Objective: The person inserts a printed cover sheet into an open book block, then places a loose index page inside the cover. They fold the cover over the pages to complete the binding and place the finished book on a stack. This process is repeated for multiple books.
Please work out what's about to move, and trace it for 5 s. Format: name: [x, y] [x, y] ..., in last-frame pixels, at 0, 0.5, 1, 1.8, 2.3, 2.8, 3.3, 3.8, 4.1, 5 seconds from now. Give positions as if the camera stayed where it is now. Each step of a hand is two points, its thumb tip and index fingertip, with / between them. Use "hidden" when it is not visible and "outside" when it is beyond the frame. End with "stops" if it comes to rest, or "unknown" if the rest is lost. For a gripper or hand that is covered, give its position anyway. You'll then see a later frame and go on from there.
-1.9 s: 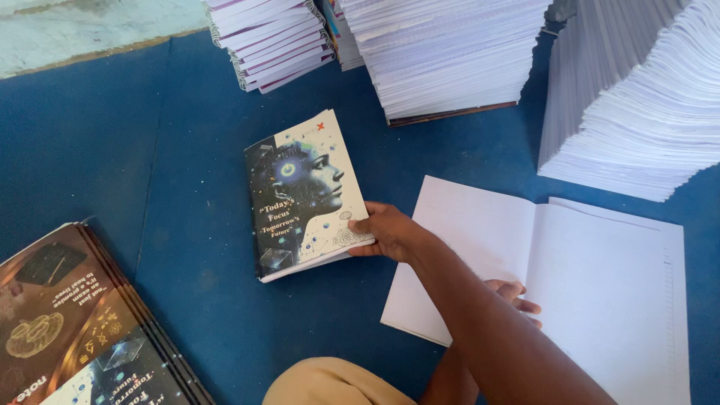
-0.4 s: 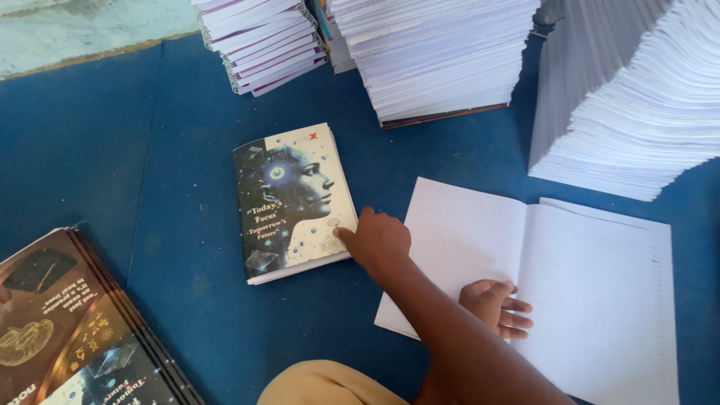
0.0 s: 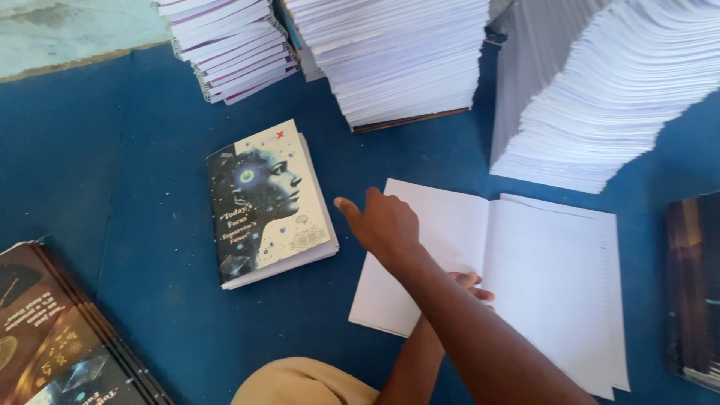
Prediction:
left hand: [469, 273]/[469, 281] [470, 269]/[482, 286] [472, 278]/[480, 286] [468, 284]/[477, 285] [471, 286]/[478, 286] [477, 288]/[479, 286] stops
right hand: [338, 202]/[370, 213] [399, 212]/[426, 215] [455, 250]/[476, 251] [496, 329]/[505, 306] [498, 337]/[507, 307] [524, 335]/[525, 303] [626, 303]/[648, 271] [708, 308]/outside [689, 317]/outside [657, 310]/[678, 302]

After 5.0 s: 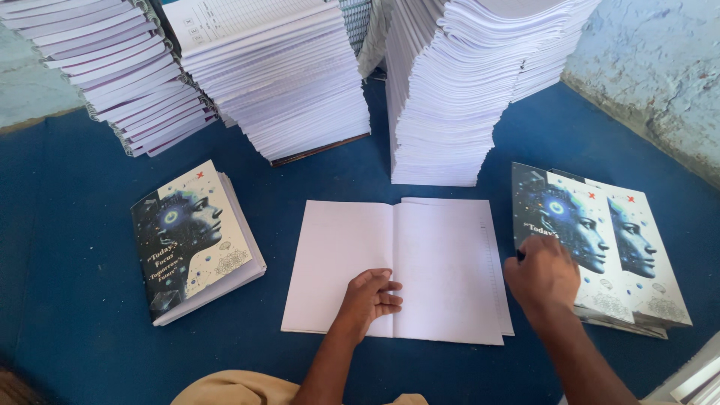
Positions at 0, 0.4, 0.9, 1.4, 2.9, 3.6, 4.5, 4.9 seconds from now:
printed robot-face cover sheet: [568, 242] [529, 244] [478, 256] [471, 257] [460, 261] [462, 268] [470, 265] [467, 260]
left hand: [387, 274]/[392, 273] [390, 275]/[395, 275] [389, 277]/[394, 276] [397, 282]/[400, 277] [414, 297]/[415, 285] [412, 307]/[412, 293] [416, 304]/[409, 277] [417, 294]/[412, 280]
right hand: [513, 262]/[525, 254] [472, 276]/[483, 269] [435, 293]/[446, 287] [426, 295]/[437, 282] [468, 282]/[476, 275] [488, 278]/[509, 286] [512, 261]/[523, 255] [501, 245]/[499, 248]

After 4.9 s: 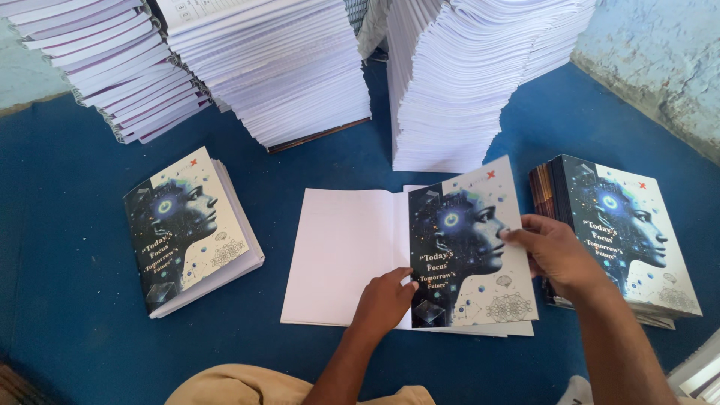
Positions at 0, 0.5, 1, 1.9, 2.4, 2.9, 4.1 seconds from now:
printed robot-face cover sheet: [468, 247] [448, 242] [418, 255] [410, 254] [411, 255] [410, 256] [405, 259]
left hand: [416, 283]/[411, 268] [412, 273]/[410, 269] [411, 271]/[408, 266] [370, 253]/[361, 243] [316, 220]/[343, 222] [327, 261]/[309, 242] [354, 262]/[344, 246]
right hand: [502, 232]/[500, 235] [479, 219]/[455, 233] [412, 268]/[435, 255] [400, 294]/[437, 260] [401, 303]/[435, 259] [408, 307]/[432, 258] [406, 312]/[424, 263]

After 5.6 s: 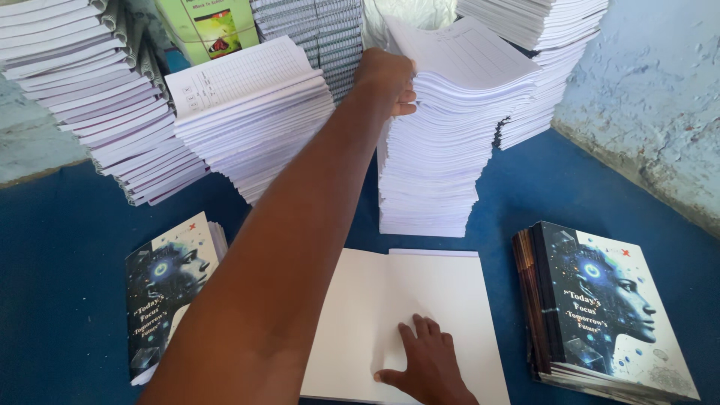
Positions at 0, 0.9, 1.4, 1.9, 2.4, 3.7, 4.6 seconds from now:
printed robot-face cover sheet: [388, 324] [396, 326] [394, 329] [393, 330] [388, 331] [308, 328] [308, 328]
folded white pages with index sheet: [461, 54] [463, 63] [439, 74] [435, 76] [405, 140] [401, 274] [406, 298]
left hand: [413, 67]/[412, 79] [414, 71]/[405, 78] [398, 84]/[401, 97] [398, 96]/[398, 102] [359, 195]/[369, 186] [354, 331]/[368, 317] [359, 344]/[363, 333]
right hand: [377, 381]/[403, 329] [375, 378]/[405, 331] [376, 376]/[404, 329] [378, 373]/[404, 329] [386, 357]/[404, 330] [445, 293]/[438, 300] [424, 306]/[433, 299]

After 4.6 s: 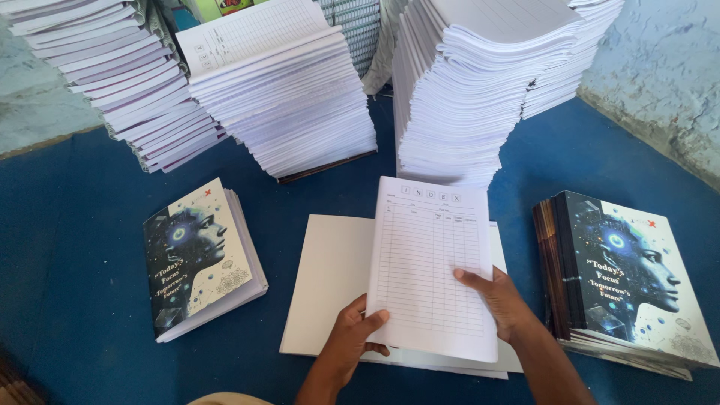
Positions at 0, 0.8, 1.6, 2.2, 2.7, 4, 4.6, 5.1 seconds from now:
printed robot-face cover sheet: [349, 281] [349, 281] [376, 302] [368, 303] [361, 304] [380, 290] [399, 287] [423, 284]
folded white pages with index sheet: [433, 267] [454, 282] [466, 286] [461, 287] [462, 288] [458, 290] [463, 291] [491, 292]
left hand: [388, 310]/[390, 300] [351, 295]/[356, 290] [307, 300]/[286, 289] [304, 295]/[296, 281] [320, 282]/[326, 277] [367, 281]/[391, 291] [378, 291]/[397, 299] [394, 338]/[399, 300]
right hand: [454, 274]/[460, 268] [471, 286]/[481, 275] [483, 289]/[494, 280] [479, 290]/[488, 282] [478, 292]/[486, 280] [475, 293]/[483, 286] stops

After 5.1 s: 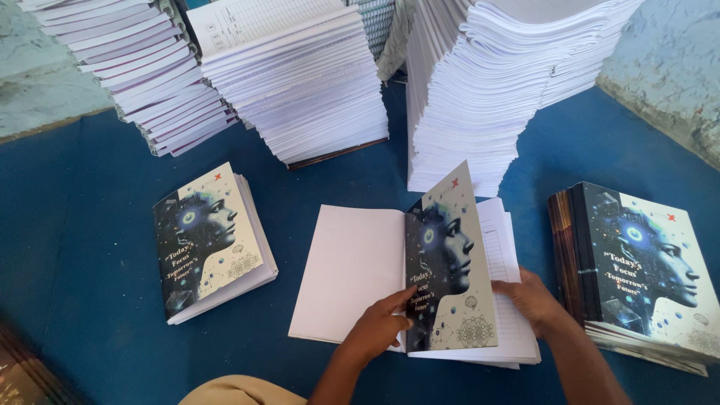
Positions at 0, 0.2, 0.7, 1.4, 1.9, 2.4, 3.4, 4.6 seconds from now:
printed robot-face cover sheet: [449, 266] [454, 267] [470, 274] [474, 280] [471, 283] [468, 276] [450, 273] [438, 269]
folded white pages with index sheet: [504, 281] [507, 282] [475, 355] [479, 359] [473, 362] [469, 364] [451, 363] [442, 359]
left hand: [408, 323]/[412, 287] [405, 326]/[416, 284] [404, 332]/[424, 294] [412, 336]/[428, 296] [414, 314]/[411, 285] [406, 283]/[411, 277] [402, 279]/[408, 277] [395, 276]/[401, 271]
right hand: [488, 283]/[495, 275] [491, 279]/[494, 272] [495, 282]/[491, 280] [501, 267]/[493, 280] [499, 274]/[493, 281] [498, 268]/[487, 271] [479, 267]/[474, 270] [476, 266]/[471, 253]

